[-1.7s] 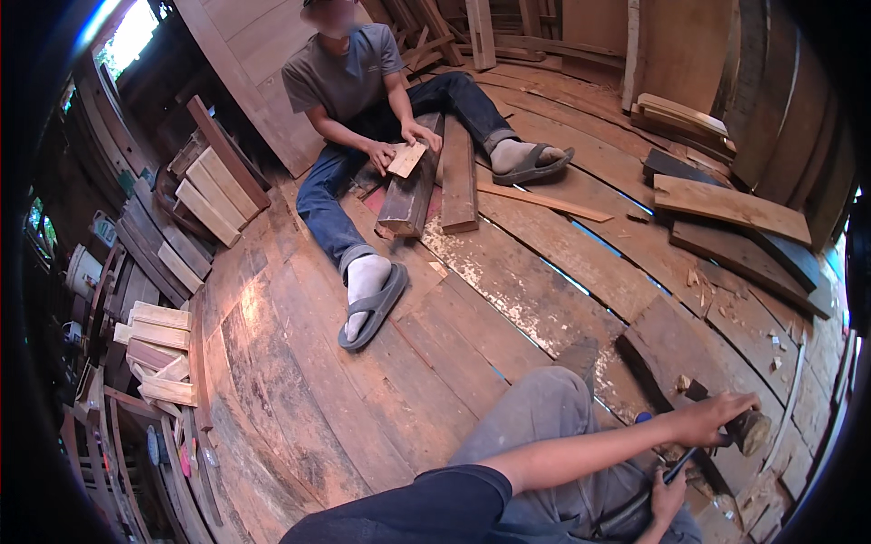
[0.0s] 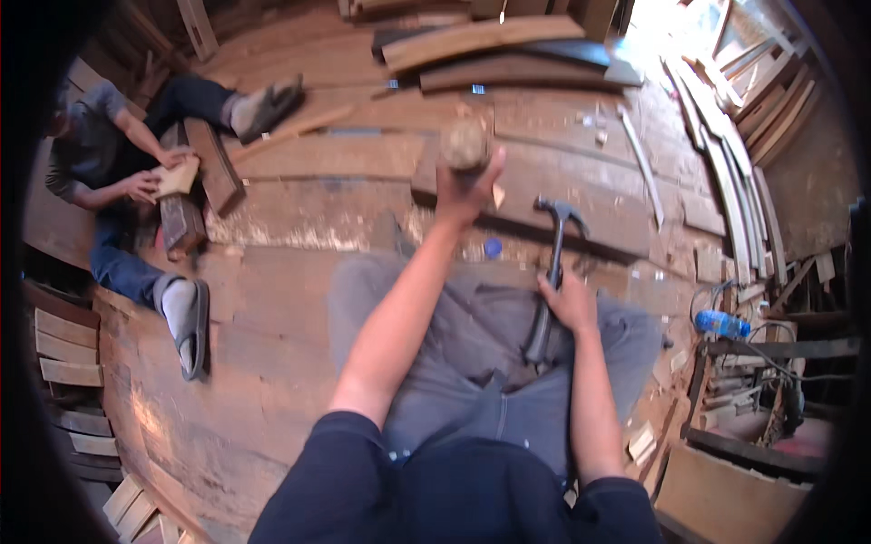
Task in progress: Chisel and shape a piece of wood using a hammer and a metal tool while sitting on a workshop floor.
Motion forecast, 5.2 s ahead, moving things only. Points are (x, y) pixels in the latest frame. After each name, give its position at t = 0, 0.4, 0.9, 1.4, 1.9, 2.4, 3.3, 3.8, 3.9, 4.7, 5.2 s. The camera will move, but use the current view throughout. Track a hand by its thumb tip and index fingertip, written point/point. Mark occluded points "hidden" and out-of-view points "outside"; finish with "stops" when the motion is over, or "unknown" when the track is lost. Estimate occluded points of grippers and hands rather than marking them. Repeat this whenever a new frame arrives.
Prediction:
wide chisel with thick wooden handle: (465, 166) (477, 157) (458, 145) (494, 162) (514, 167) (526, 159) (522, 159) (529, 161) (528, 161) (534, 157) (537, 159)
claw hammer with black grip: (554, 272) (540, 259) (552, 220) (552, 220) (552, 220) (546, 259) (530, 253) (538, 252) (536, 254) (544, 255) (574, 250)
left hand: (504, 152)/(492, 146) (510, 153)/(498, 139) (498, 140)/(481, 121) (523, 161)/(509, 145) (532, 168)/(525, 145) (547, 182)/(537, 135) (538, 181)/(528, 125) (546, 183)/(536, 129) (545, 184)/(536, 131) (551, 180)/(539, 134) (557, 177)/(547, 137)
right hand: (541, 279)/(556, 275) (545, 250)/(566, 228) (503, 201)/(502, 180) (500, 200)/(501, 185) (491, 203)/(498, 181) (554, 283)/(561, 260) (538, 273)/(547, 254) (539, 273)/(549, 254) (539, 274)/(549, 257) (553, 279)/(553, 261) (593, 258)/(587, 264)

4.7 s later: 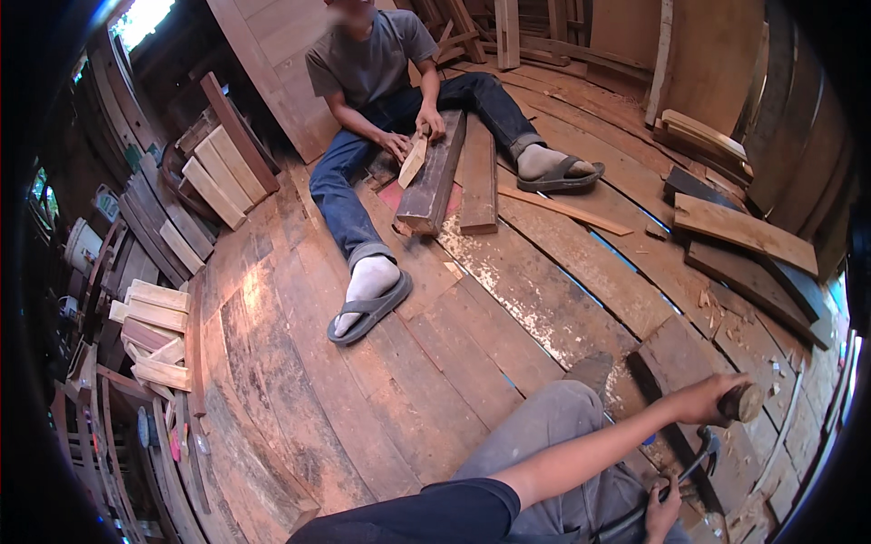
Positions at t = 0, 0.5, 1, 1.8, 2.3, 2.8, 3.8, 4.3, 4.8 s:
claw hammer with black grip: (678, 480) (696, 491) (656, 542) outside (669, 524) (640, 507) stops
left hand: (725, 429)/(745, 388) (730, 430)/(747, 395) (735, 427)/(754, 388) (731, 435)/(749, 400) (732, 448)/(746, 418) (727, 433)/(748, 396) stops
right hand: (657, 489)/(669, 476) (694, 494)/(687, 494) (659, 543)/(651, 541) outside (639, 534)/outside (624, 521)/(617, 531) stops

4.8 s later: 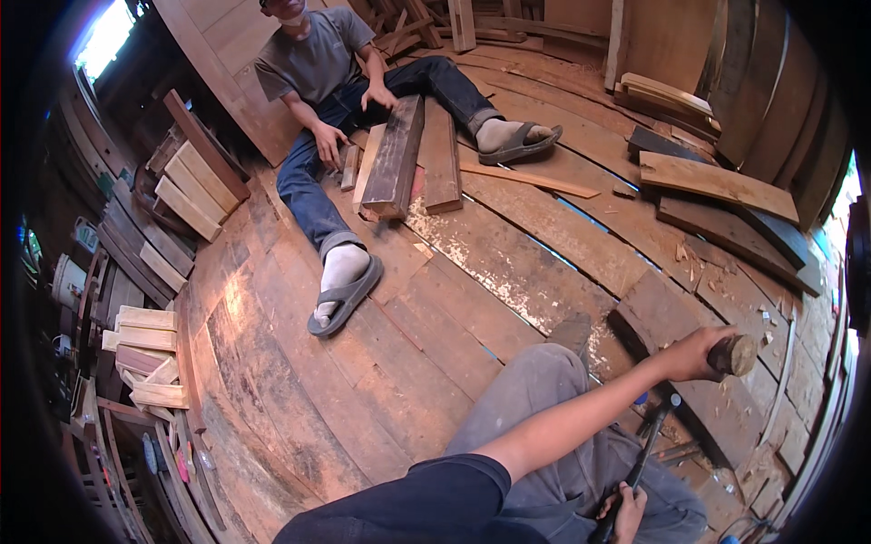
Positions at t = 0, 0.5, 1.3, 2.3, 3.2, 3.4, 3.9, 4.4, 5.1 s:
wide chisel with thick wooden handle: (719, 356) (716, 351) (721, 356) (716, 349) (705, 351) (708, 356) (704, 348) (699, 347) (693, 345)
claw hammer with black grip: (640, 462) (639, 460) (641, 458) (636, 468) (635, 464) (637, 462) (636, 460) (626, 459) (604, 447)
left hand: (714, 383)/(735, 341) (716, 380)/(736, 334) (721, 383)/(737, 345) (719, 372)/(736, 326) (712, 373)/(725, 326) (714, 377)/(731, 332) (711, 374)/(727, 320) (705, 371)/(721, 319) (705, 351)/(701, 322)
right hand: (627, 480)/(617, 491) (625, 480)/(617, 491) (626, 480)/(617, 490) (629, 479)/(614, 492) (625, 480)/(613, 492) (626, 479)/(614, 492) (623, 478)/(613, 487) (613, 479)/(616, 484) (589, 494)/(594, 486)

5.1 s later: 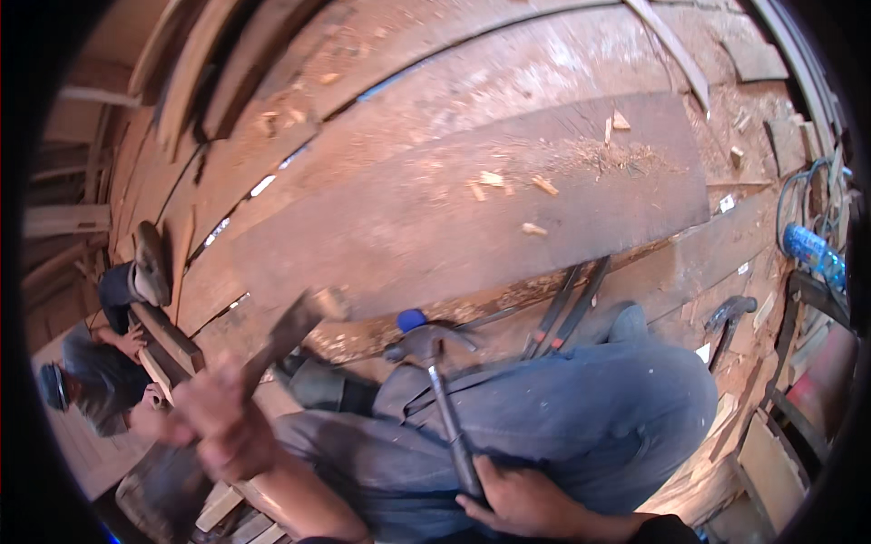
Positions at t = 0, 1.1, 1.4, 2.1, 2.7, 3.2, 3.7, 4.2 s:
wide chisel with thick wooden handle: (245, 381) (277, 363) (203, 412) (222, 399) (203, 450) (222, 334) (264, 334) (265, 317)
claw hammer with black grip: (450, 415) (444, 428) (447, 418) (456, 425) (459, 427) (495, 456) hidden hidden
left hand: (222, 435)/(176, 425) (238, 443)/(207, 448) (138, 466)/(141, 476) (179, 442)/(188, 462) (240, 423)/(199, 417) (247, 333)/(223, 318) (312, 370)/(220, 291) (317, 355)/(250, 290)
right hand: (464, 503)/(481, 469) (486, 515)/(480, 461) (471, 504)/(475, 446) (468, 498)/(476, 461) (455, 484)/(489, 455) (488, 490)/(500, 459) unknown

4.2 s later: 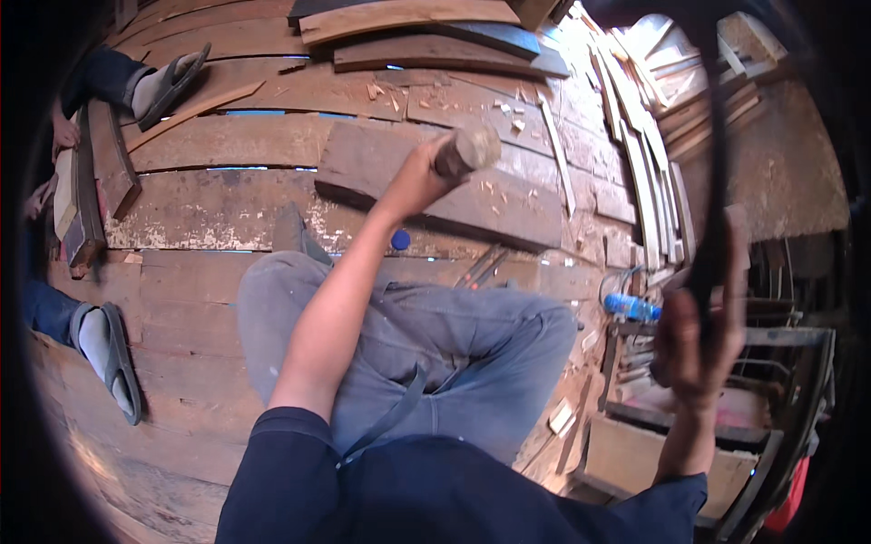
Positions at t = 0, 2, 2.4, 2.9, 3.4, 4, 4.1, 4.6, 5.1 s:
wide chisel with thick wooden handle: (452, 158) (424, 149) (427, 149) (446, 163) (438, 156) (438, 155) (440, 157) (446, 164) (444, 168)
claw hammer with black grip: (717, 190) (762, 222) (774, 202) (629, 193) (662, 192) (711, 208) (611, 214) (576, 234) (550, 240)
left hand: (469, 180)/(470, 147) (455, 157)/(444, 142) (454, 164)/(447, 139) (465, 178)/(460, 143) (460, 177)/(456, 145) (460, 172)/(455, 146) (459, 173)/(455, 148) (464, 180)/(463, 150) (470, 177)/(463, 167)
right hand: (681, 288)/(727, 213) (704, 287)/(759, 242) (719, 270)/(773, 219) (616, 296)/(638, 238) (627, 278)/(659, 210) (627, 283)/(672, 222) (589, 280)/(613, 217) (563, 290)/(582, 234) (553, 314)/(561, 259)

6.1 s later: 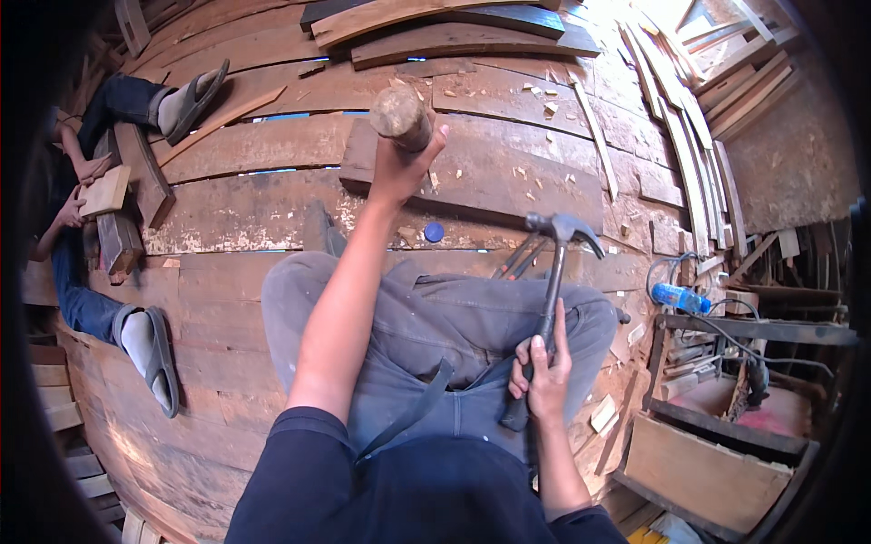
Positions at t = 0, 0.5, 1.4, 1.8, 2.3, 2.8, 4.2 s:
wide chisel with thick wooden handle: (408, 132) (387, 120) (347, 113) (353, 106) (354, 106) (370, 107) (410, 130)
claw hammer with black grip: (550, 306) (475, 243) (461, 258) stops
small pale wood block: hidden hidden (407, 228) (426, 165) (432, 167) (432, 170) (430, 182)
left hand: (448, 133)/(431, 124) (428, 113)/(410, 107) (383, 94)/(365, 93) (379, 91)/(367, 90) (382, 91)/(372, 92) (398, 102)/(387, 93) (445, 133)/(426, 124)
right hand: (537, 337)/(563, 304) (481, 287)/(494, 245) (416, 235)/(418, 219) (439, 161)/(436, 146) (445, 163)/(448, 148) (440, 171)/(434, 158) (437, 183)/(440, 166)

